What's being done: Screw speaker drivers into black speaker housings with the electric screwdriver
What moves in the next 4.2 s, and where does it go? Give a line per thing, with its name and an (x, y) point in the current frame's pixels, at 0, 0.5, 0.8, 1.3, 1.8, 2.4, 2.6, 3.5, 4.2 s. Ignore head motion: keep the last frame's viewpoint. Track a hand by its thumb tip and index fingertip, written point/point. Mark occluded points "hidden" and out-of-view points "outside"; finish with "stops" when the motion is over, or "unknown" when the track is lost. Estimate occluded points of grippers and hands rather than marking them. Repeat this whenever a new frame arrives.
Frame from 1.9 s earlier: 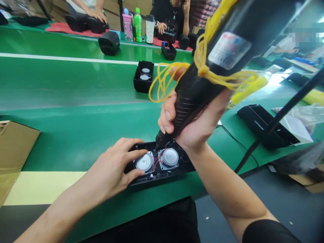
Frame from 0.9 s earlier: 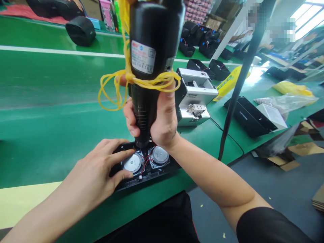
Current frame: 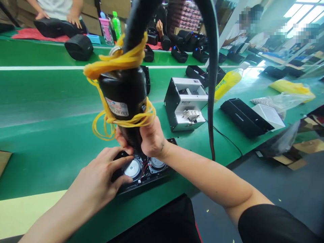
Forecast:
black electric screwdriver with yellow cord: (128, 105) (135, 106) (277, 45) (255, 66) (252, 68) (236, 68) (136, 66) (85, 102) (91, 117)
black speaker housing with two drivers: (144, 167) (144, 167) (144, 167) (144, 166) (142, 165) (144, 166) (141, 167) (137, 172) (139, 170)
left hand: (130, 174)/(133, 162) (132, 173)/(134, 160) (124, 175)/(127, 157) (124, 172)/(116, 150) (124, 172)/(117, 152) (128, 176)/(122, 159) (131, 178)/(122, 160) (133, 176)/(123, 154) (131, 177)/(123, 157)
right hand: (141, 111)/(119, 125) (158, 106)/(130, 121) outside/(238, 44) (292, 54)/(234, 63) (297, 57)/(230, 65) unknown

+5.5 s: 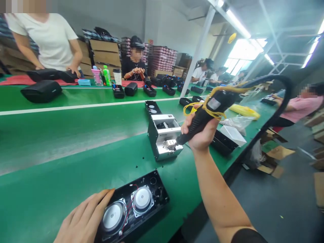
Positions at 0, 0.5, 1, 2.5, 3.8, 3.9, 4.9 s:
black electric screwdriver with yellow cord: (208, 113) (198, 117) (216, 123) (173, 158) (199, 155) (197, 156) (193, 166)
right hand: (221, 113)/(195, 110) (206, 119)/(187, 113) (237, 124)/(200, 114) (186, 157)/(162, 152) (226, 153)/(198, 141) (219, 154)/(192, 144) (213, 170)/(186, 154)

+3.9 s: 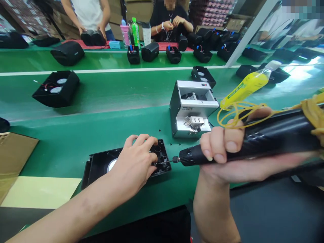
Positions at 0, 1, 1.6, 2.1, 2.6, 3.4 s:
black electric screwdriver with yellow cord: (266, 137) (262, 151) (264, 145) (252, 146) (257, 144) (238, 141)
left hand: (153, 164)/(151, 167) (151, 166)/(158, 164) (157, 165)/(153, 169) (158, 170)/(150, 173) (160, 171)/(153, 173) (150, 166)/(155, 154)

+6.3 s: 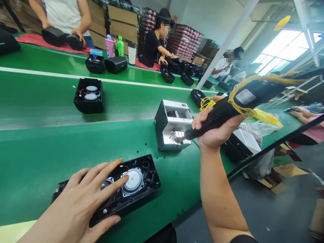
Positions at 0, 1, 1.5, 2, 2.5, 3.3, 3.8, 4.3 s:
black electric screwdriver with yellow cord: (230, 108) (178, 149) (135, 182) (136, 180) (110, 222) (126, 214) (197, 143) (234, 106)
left hand: (112, 203)/(129, 178) (113, 211)/(128, 180) (116, 211)/(128, 181) (116, 211)/(127, 181) (116, 210)/(127, 182) (115, 212)/(125, 185) (113, 217)/(124, 192) unknown

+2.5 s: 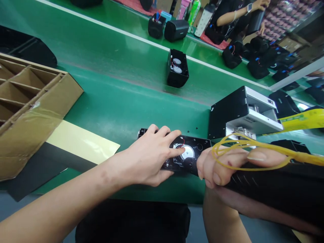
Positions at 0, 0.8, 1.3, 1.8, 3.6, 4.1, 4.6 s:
black electric screwdriver with yellow cord: (271, 184) (273, 185) outside outside outside outside hidden
left hand: (173, 169)/(183, 152) (172, 170)/(181, 153) (172, 172)/(183, 159) unknown
right hand: (269, 171)/(230, 186) (239, 155)/(218, 189) unknown

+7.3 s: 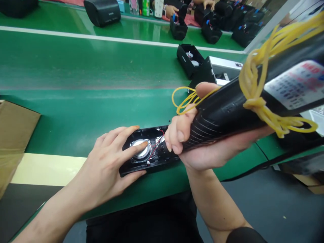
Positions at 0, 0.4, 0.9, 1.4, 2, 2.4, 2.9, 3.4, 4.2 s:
black electric screwdriver with yellow cord: (243, 105) (244, 106) hidden hidden (258, 121) (253, 113) (263, 103) (266, 114) (266, 116)
left hand: (141, 164)/(146, 146) (142, 165)/(147, 146) (141, 164)/(147, 147) (141, 165)/(148, 150) (143, 160)/(147, 166) (138, 160)/(145, 167) (139, 159)/(144, 167) (143, 165)/(148, 165) (143, 158)/(149, 163)

